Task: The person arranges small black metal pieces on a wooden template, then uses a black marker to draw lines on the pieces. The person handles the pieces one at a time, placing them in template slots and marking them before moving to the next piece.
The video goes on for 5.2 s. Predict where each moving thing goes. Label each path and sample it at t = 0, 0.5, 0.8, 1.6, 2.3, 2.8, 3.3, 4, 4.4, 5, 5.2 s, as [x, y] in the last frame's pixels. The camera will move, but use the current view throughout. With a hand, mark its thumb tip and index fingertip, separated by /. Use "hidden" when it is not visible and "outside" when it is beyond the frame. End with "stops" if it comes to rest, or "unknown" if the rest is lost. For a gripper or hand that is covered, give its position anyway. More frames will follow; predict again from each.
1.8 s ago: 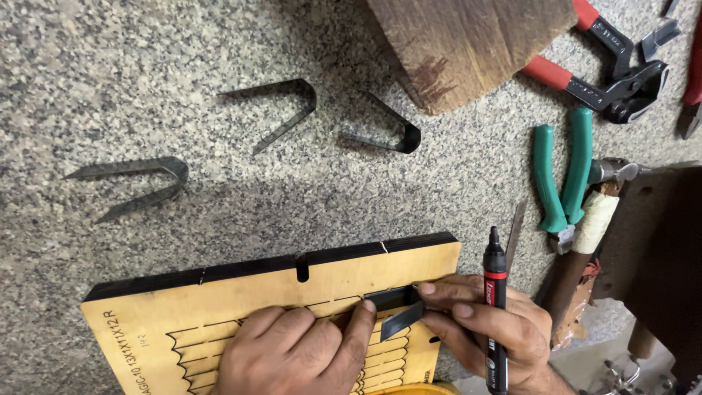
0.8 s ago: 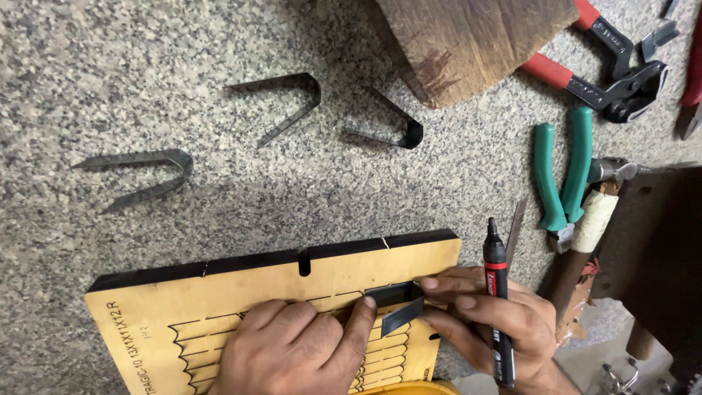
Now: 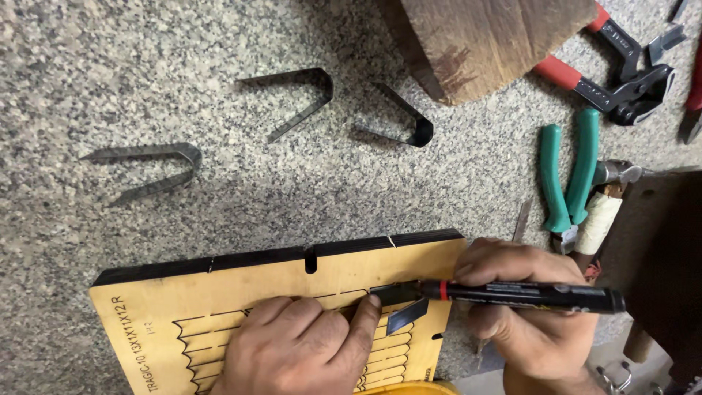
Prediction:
black marker with red band: [510, 294] [490, 297] [487, 298] [557, 314] [455, 324] [456, 349] [441, 343] [443, 357] [444, 371] [447, 359] [455, 366]
bent black metal strip: [404, 304] [405, 307] [406, 307] [401, 304] [383, 316] [392, 347] [391, 344] [387, 347] [380, 358] [384, 366] [390, 359]
left hand: [362, 308]/[358, 318] [362, 324]/[369, 314] [360, 326]/[370, 314] [356, 333]/[361, 316] [347, 329]/[344, 316] [348, 354]/[362, 333] [364, 366]/[366, 330] [362, 362]/[366, 338] [351, 358]/[338, 358] [346, 389]/[350, 381] outside/[338, 377]
right hand: [480, 320]/[474, 277] [457, 325]/[450, 280] [449, 322]/[446, 277] [519, 308]/[524, 285] [409, 324]/[440, 308] [412, 346]/[452, 340] [404, 337]/[434, 334] [400, 345]/[432, 349] [401, 365]/[428, 354] [405, 360]/[424, 348] [406, 365]/[429, 357]

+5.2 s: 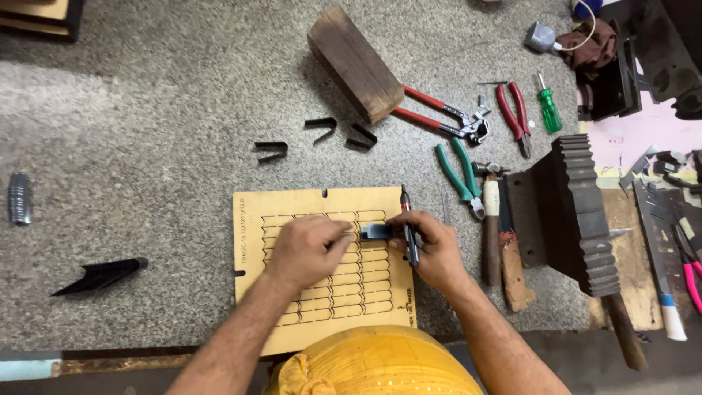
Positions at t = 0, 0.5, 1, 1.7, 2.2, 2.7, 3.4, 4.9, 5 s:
black marker with red band: [409, 227] [406, 211] [405, 208] [406, 207] [406, 207] [406, 206] [404, 207] [403, 253] [403, 254]
bent black metal strip: [376, 232] [374, 219] stops
left hand: [351, 238]/[349, 228] [355, 220]/[355, 211] [358, 221]/[356, 214] [359, 219]/[357, 213] [360, 223]/[357, 217] stops
right hand: [388, 241]/[392, 219] [387, 229]/[393, 205] [389, 224]/[394, 200] [388, 223]/[394, 200] [388, 224]/[393, 200] [388, 224]/[393, 200] [387, 224]/[393, 200] [391, 254]/[394, 239] [391, 253]/[395, 239]

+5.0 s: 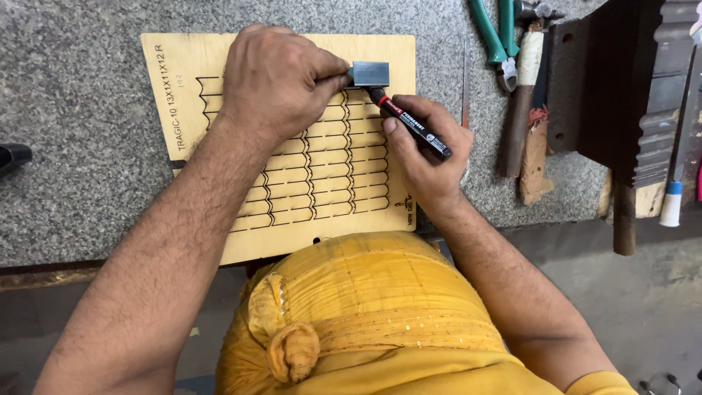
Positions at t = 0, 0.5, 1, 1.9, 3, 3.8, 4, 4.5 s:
black marker with red band: [409, 122] [412, 122] [412, 120] [427, 50] outside [364, 85] [376, 75] [399, 83]
bent black metal strip: [369, 75] [370, 75] [370, 75] [366, 69] outside stops
bent black metal strip: hidden hidden hidden outside outside [336, 103] [335, 105] [346, 102]
left hand: [346, 77]/[343, 69] [348, 76]/[343, 70] [347, 77]/[344, 71] [343, 79]/[340, 74] [213, 62]/[206, 57] [299, 97]/[295, 73] [318, 98]/[318, 83] [326, 104]/[322, 97]
right hand: [393, 120]/[399, 99] [397, 121]/[402, 102] [396, 121]/[400, 101] [388, 81]/[403, 29] outside [373, 111]/[333, 86] [378, 112]/[343, 71] [359, 122]/[365, 84]

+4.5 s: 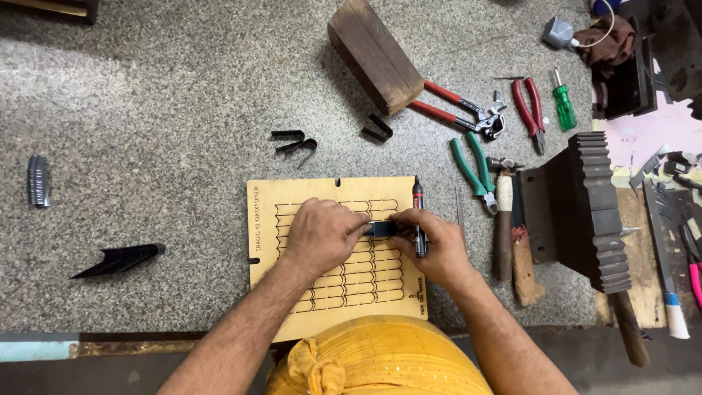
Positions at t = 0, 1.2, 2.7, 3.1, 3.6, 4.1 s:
black marker with red band: [419, 217] [429, 200] [429, 195] stops
bent black metal strip: [382, 228] [386, 215] stops
right hand: [391, 242]/[396, 218] [402, 224]/[411, 197] [401, 216]/[412, 191] stops

